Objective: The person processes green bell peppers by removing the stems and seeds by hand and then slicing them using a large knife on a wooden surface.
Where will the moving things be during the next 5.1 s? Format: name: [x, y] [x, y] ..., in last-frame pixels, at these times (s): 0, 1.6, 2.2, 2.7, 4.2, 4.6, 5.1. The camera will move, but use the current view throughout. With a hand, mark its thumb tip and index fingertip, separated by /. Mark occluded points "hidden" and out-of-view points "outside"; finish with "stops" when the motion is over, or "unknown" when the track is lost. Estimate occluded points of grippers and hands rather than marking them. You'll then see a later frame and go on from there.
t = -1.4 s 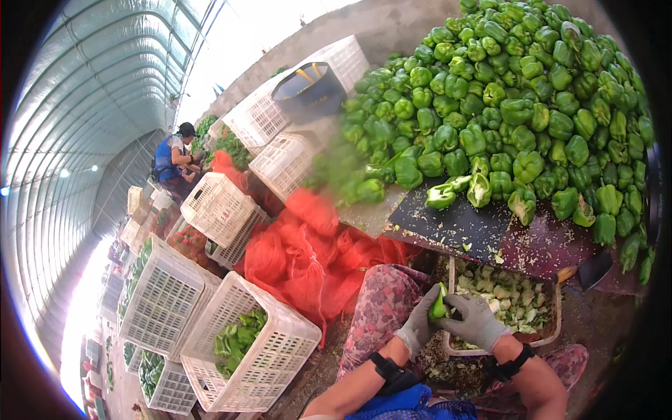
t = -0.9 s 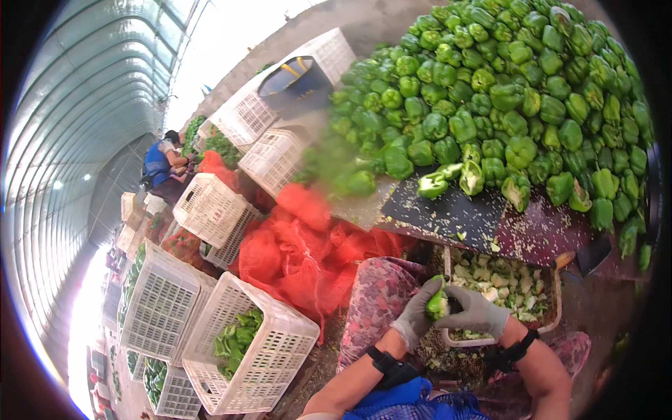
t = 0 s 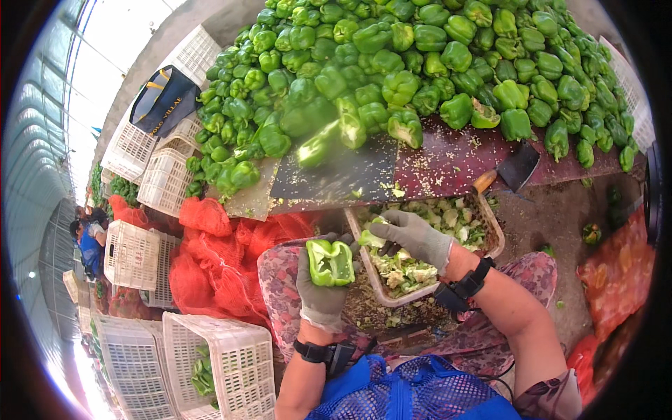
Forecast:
green pepper half: [330, 262] [367, 292] [363, 283] [333, 267] [171, 363] hidden hidden
green pepper half: [405, 128] [405, 128] [405, 128] [405, 128] [405, 128] [401, 128] [360, 239]
left hand: [298, 252]/[330, 236] [349, 262]/[369, 256] [345, 254]/[348, 249] [305, 234]/[322, 240] [170, 321]/[174, 322] [192, 321]/[170, 311] [332, 237]/[360, 224]
right hand: [370, 226]/[374, 231] [368, 264]/[362, 238] [389, 219]/[399, 200] [375, 235]/[370, 223] [391, 195]/[398, 178] [411, 133]/[416, 107] [395, 223]/[388, 199]

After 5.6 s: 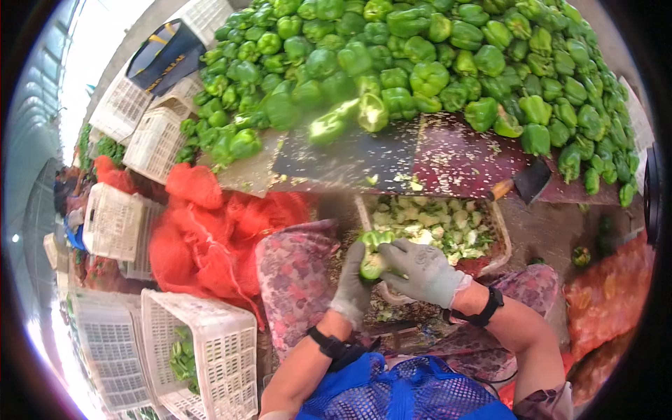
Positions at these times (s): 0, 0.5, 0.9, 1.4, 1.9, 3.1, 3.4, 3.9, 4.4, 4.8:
green pepper half: [374, 255] [375, 257] [378, 258] [370, 262] [372, 250] [381, 246] [390, 246] [397, 265] [404, 279] [404, 281]
left hand: [357, 243]/[376, 234] [380, 240]/[380, 231] [387, 240]/[379, 231] [370, 248]/[372, 239] [368, 240]/[365, 233] [351, 240]/[363, 222] [361, 242]/[372, 226] [366, 240]/[388, 231] unknown
right hand: [388, 274]/[387, 247] [392, 275]/[386, 247] [394, 277]/[385, 253] [379, 283]/[372, 260] [382, 258]/[389, 236] [387, 253]/[385, 241] [378, 257]/[378, 251] [391, 260]/[387, 244] [395, 257]/[390, 253] [392, 259]/[390, 254]

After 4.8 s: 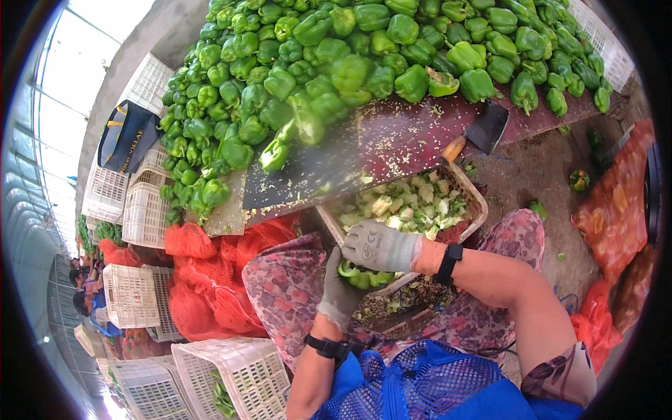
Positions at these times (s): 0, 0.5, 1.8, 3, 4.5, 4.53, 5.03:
green pepper half: [364, 275] [346, 256] [355, 245] [329, 248] hidden hidden hidden
blemished green pepper piece: [442, 83] [442, 83] [442, 83] [442, 83] [440, 84] [440, 84] [375, 141]
left hand: [337, 248]/[361, 239] [322, 250]/[341, 237] [366, 258]/[333, 221] [322, 253]/[313, 231] [338, 208]/[330, 195] [340, 208]/[333, 196] [371, 199]/[361, 185]
right hand: [357, 257]/[354, 253] [356, 256]/[354, 243] [355, 224]/[348, 206] [366, 200]/[364, 194] [442, 102]/[450, 89] [444, 103]/[449, 90] [393, 165]/[394, 154]

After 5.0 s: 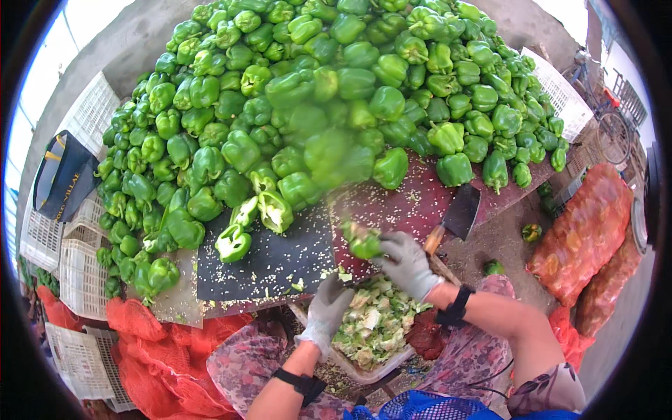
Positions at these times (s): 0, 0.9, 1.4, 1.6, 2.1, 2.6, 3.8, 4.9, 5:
blemished green pepper piece: [362, 240] [346, 268] [353, 276] [351, 276] [348, 284] [337, 288] [304, 284] [352, 313] [360, 323]
left hand: [350, 293]/[334, 275] [338, 291]/[327, 272] [338, 303]/[339, 276] [337, 304]/[337, 276] [317, 306]/[320, 269] [319, 302]/[318, 280] [279, 294]/[273, 274] [326, 321]/[325, 306] [338, 327]/[337, 312]
right hand: [376, 261]/[376, 248] [429, 234]/[447, 217] [427, 236]/[441, 219] [392, 257]/[397, 239] [373, 301]/[357, 263] [362, 298]/[358, 278] [368, 279]/[368, 272] [381, 306]/[372, 270] [386, 292]/[381, 256]

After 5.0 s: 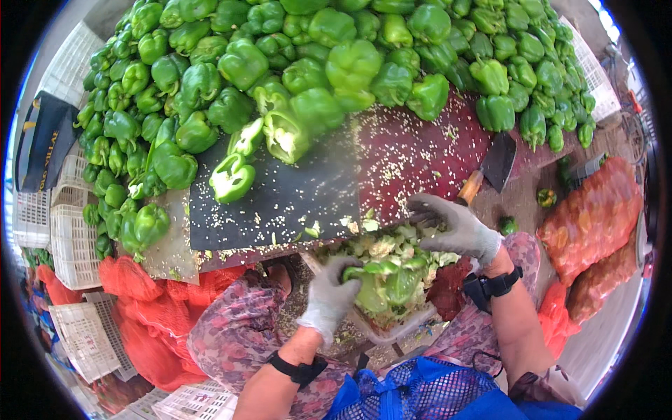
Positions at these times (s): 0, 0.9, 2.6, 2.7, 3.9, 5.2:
blemished green pepper piece: [384, 281] [418, 240] stops
green pepper half: [285, 136] [282, 138] [320, 253] [320, 254] [315, 245] [314, 249]
left hand: [355, 281]/[354, 262] [336, 247]/[334, 235] [305, 237]/[314, 235] [306, 237]/[314, 235] [280, 230]/[294, 224] [287, 269]/[266, 234]
right hand: [418, 246]/[412, 201] [307, 145]/[291, 140] [327, 285]/[320, 260] [327, 285]/[320, 261] [365, 278]/[369, 254] [343, 217]/[317, 222]

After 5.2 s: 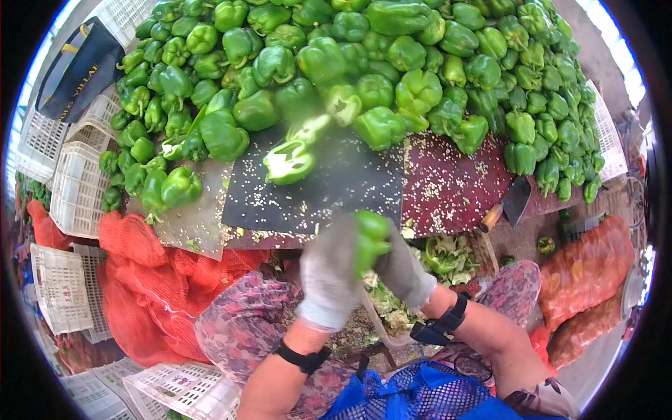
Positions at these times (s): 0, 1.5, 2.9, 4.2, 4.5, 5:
green pepper half: [371, 239] [315, 275] outside hidden hidden hidden
green pepper half: [289, 162] [289, 162] [309, 168] [400, 318] [402, 302] [405, 304]
left hand: [335, 257]/[332, 216] [311, 290]/[298, 267] outside [381, 292]/[380, 276] [377, 280]/[374, 264] [354, 272]/[372, 263]
right hand: [390, 219]/[361, 221] [329, 297]/[335, 283] [323, 186]/[321, 174] [382, 335]/[383, 310] [391, 319]/[389, 302] [409, 309]/[403, 289]

